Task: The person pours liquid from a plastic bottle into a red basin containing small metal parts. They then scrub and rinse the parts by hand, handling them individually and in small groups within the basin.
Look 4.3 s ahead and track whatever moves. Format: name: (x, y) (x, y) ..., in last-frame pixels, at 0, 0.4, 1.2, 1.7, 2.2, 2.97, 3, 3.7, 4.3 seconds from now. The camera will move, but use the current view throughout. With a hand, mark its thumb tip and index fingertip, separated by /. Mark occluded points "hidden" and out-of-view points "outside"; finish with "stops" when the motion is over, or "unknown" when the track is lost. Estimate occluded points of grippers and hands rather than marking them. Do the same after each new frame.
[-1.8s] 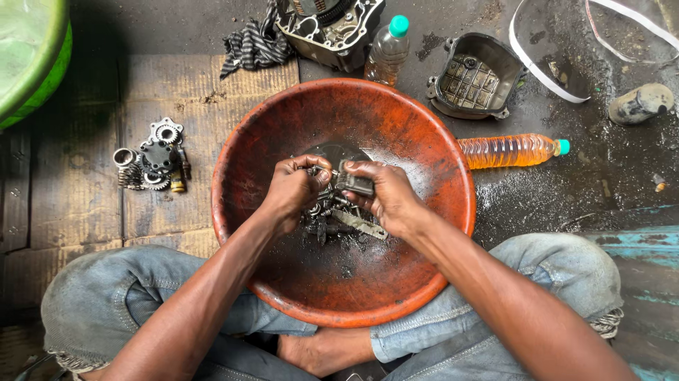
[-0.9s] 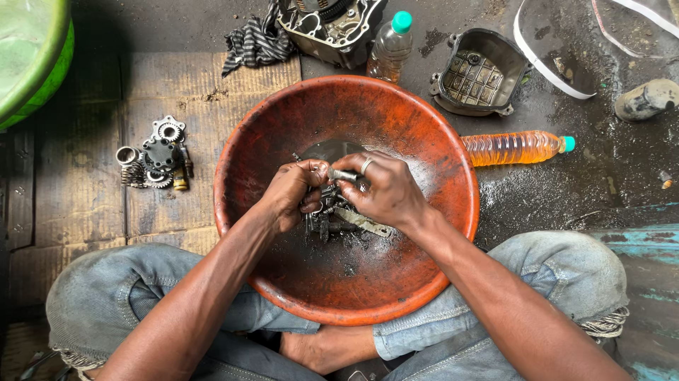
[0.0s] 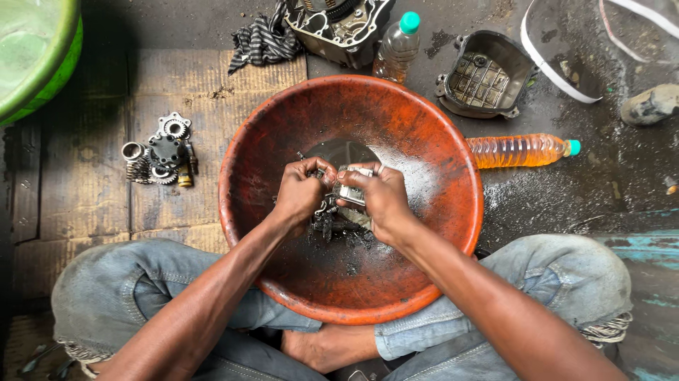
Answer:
small grey scrubbing brush: (353, 188) (369, 168) (346, 172) (355, 171) (363, 164) (358, 171) (362, 169) (372, 169) hidden
bunch of metal bolts: (320, 182) (313, 178) (317, 183) (318, 183) (317, 182) (316, 193) (316, 192) (277, 164) (267, 158)
left hand: (332, 174)/(335, 178) (329, 169)/(329, 174) (326, 182)/(331, 176) (337, 176)/(336, 176) (337, 170)/(334, 175) (337, 169)/(332, 181) (337, 169)/(332, 181) (283, 129)/(284, 122) (262, 106)/(265, 127)
right hand: (348, 173)/(344, 173) (361, 162)/(357, 154) (373, 181)/(346, 171) (379, 178)/(352, 166) (383, 168)/(362, 157) (378, 173)/(355, 165) (380, 171)/(357, 163) (370, 155)/(359, 154) (314, 181)/(312, 177)

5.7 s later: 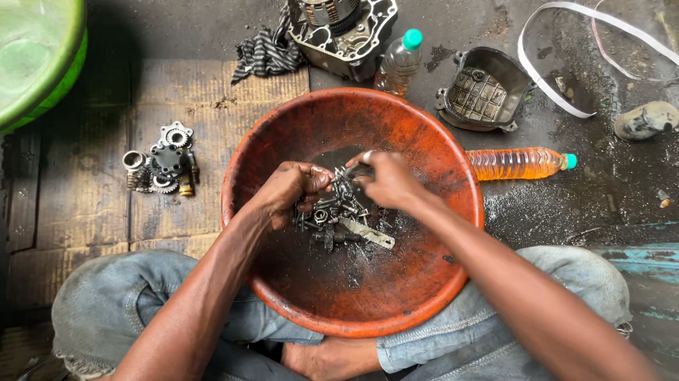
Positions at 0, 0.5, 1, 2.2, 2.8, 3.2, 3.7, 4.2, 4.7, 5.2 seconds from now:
small grey scrubbing brush: (354, 173) (353, 190) (353, 197) (359, 199) (362, 193) (364, 195) (377, 190) (376, 187) hidden hidden
bunch of metal bolts: (313, 190) (327, 194) hidden (331, 205) (331, 198) (331, 194) (322, 193) (289, 185) (281, 179) (286, 189)
left hand: (326, 177)/(329, 181) (328, 193)/(334, 197) (327, 192)/(330, 190) (329, 201)/(330, 193) (334, 196)/(331, 194) (330, 196)/(330, 197) (333, 182)/(325, 173) (290, 137)/(299, 143) (271, 129)/(279, 146) (306, 156)/(301, 172)
right hand: (364, 179)/(350, 168) (350, 198)/(344, 179) (350, 208)/(344, 192) (349, 206)/(345, 197) (357, 203)/(353, 191) (356, 193)/(355, 182) (368, 183)/(367, 173) (366, 181)/(365, 172) (327, 217)/(326, 215) (344, 213)/(350, 210)

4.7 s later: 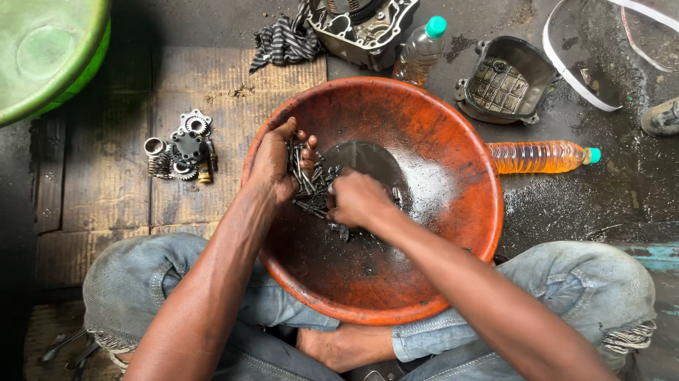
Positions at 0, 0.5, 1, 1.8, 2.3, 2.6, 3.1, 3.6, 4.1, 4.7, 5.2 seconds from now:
small grey scrubbing brush: hidden hidden hidden (368, 162) (357, 157) (356, 163) (353, 177) (354, 173) (351, 194) (379, 151) (385, 182)
bunch of metal bolts: (300, 166) (306, 177) (313, 180) (323, 185) hidden hidden hidden (327, 198) (328, 191) hidden hidden
long steel bolt: hidden hidden (386, 207) (345, 151) hidden hidden hidden (347, 147) (334, 159) (361, 167) hidden
left hand: (292, 117)/(299, 134) (326, 144)/(320, 160) (364, 195)/(350, 205) (342, 167)/(345, 167) (351, 168)/(357, 163) (351, 171)/(357, 160) (348, 140)/(350, 163) (343, 137)/(348, 158) (327, 141)/(339, 157) (357, 172)/(361, 179) (344, 198)/(357, 179)
right hand: (342, 207)/(342, 205) (361, 202)/(367, 200) (416, 208)/(414, 203) (386, 173)/(371, 147) (361, 162)/(358, 140) (364, 169)/(356, 151) (352, 191)/(347, 172) (351, 180)/(353, 160) (349, 205)/(348, 188) (380, 162)/(375, 145) (374, 186)/(375, 174)

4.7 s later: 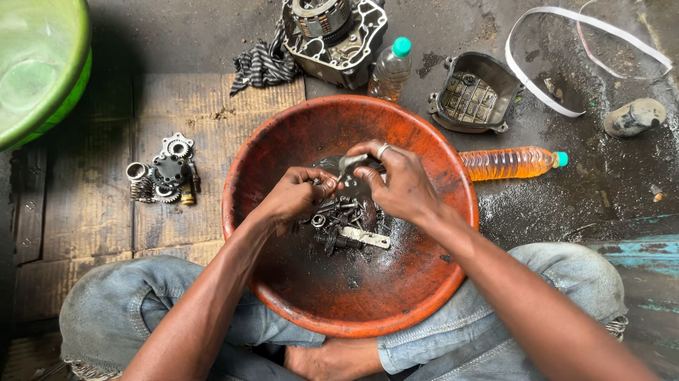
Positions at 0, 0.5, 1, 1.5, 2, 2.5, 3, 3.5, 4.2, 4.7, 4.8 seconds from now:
small grey scrubbing brush: (353, 163) (362, 192) (362, 191) (360, 197) (362, 197) (355, 206) (377, 183) (369, 185) hidden hidden hidden
bunch of metal bolts: hidden hidden hidden hidden hidden hidden (320, 195) (288, 183) (273, 184) (277, 187) (279, 190)
left hand: (335, 184)/(340, 191) (324, 210)/(335, 191) (324, 207)/(337, 191) (325, 217)/(332, 203) (328, 210)/(337, 194) (322, 214)/(338, 204) (324, 197)/(334, 193) (293, 155)/(297, 146) (275, 130)/(276, 142) (289, 146)/(278, 159) (291, 150)/(280, 163)
right hand: (355, 174)/(348, 158) (352, 197)/(352, 185) (348, 200)/(351, 188) (351, 202)/(355, 198) (354, 203)/(360, 189) (346, 214)/(349, 202) (371, 171)/(368, 164) (358, 187)/(356, 177) (306, 193)/(301, 190) (325, 194)/(327, 198) (327, 194)/(330, 198)

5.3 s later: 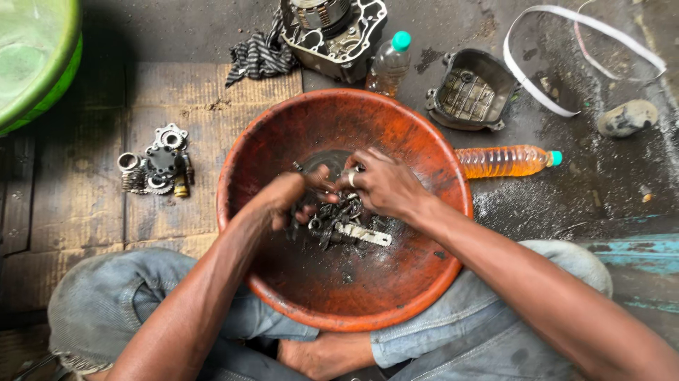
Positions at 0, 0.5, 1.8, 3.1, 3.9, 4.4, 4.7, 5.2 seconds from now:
small grey scrubbing brush: hidden (355, 150) (355, 179) (378, 182) (378, 209) (378, 212) (362, 207) (346, 161)
bunch of metal bolts: (300, 208) (308, 194) hidden (314, 178) (298, 193) (301, 199) (309, 204) hidden
left hand: (322, 171)/(331, 187) (328, 176)/(331, 173) (320, 187)/(332, 178) (320, 177)/(333, 166) (317, 158)/(316, 167) (326, 161)/(318, 175) (336, 174)/(337, 180) (320, 164)/(322, 171)
right hand: (363, 189)/(341, 190) (362, 159)/(352, 146) (348, 178)/(344, 163) (362, 196)/(366, 191) (369, 210)/(368, 209) (362, 209)/(366, 212) (345, 197)/(345, 197) (360, 158)/(355, 162)

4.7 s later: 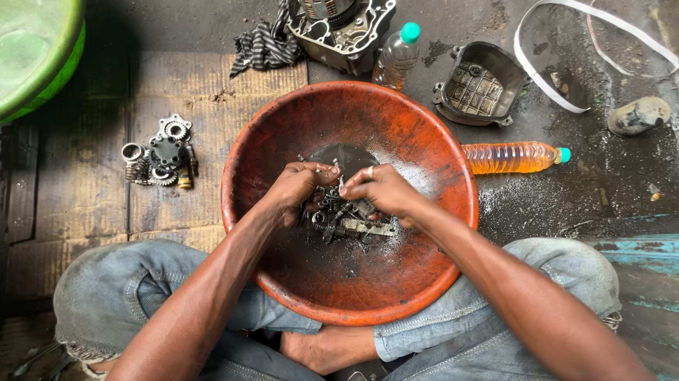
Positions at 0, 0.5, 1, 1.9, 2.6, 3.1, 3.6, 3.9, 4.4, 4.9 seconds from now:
small grey scrubbing brush: (363, 205) (348, 158) (359, 164) (363, 166) (366, 172) (365, 178) (367, 182) (373, 200) (380, 180) hidden
bunch of metal bolts: (310, 201) hidden hidden (321, 177) hidden hidden hidden hidden (309, 182) (297, 176)
left hand: (337, 172)/(339, 178) (322, 161)/(323, 168) (336, 180)/(332, 190) (340, 190)/(334, 193) (326, 194)/(337, 190) (339, 199)/(338, 196) (343, 205)/(346, 207) (335, 204)/(348, 197) (326, 165)/(328, 151) (299, 133)/(297, 140)
right hand: (345, 195)/(346, 195) (361, 155)/(356, 160) (356, 182)/(350, 163) (356, 180)/(352, 165) (353, 182)/(347, 170) (355, 190)/(349, 172) (358, 198)/(355, 181) (358, 184)/(351, 182) (362, 179)/(363, 172) (353, 180)/(348, 173)

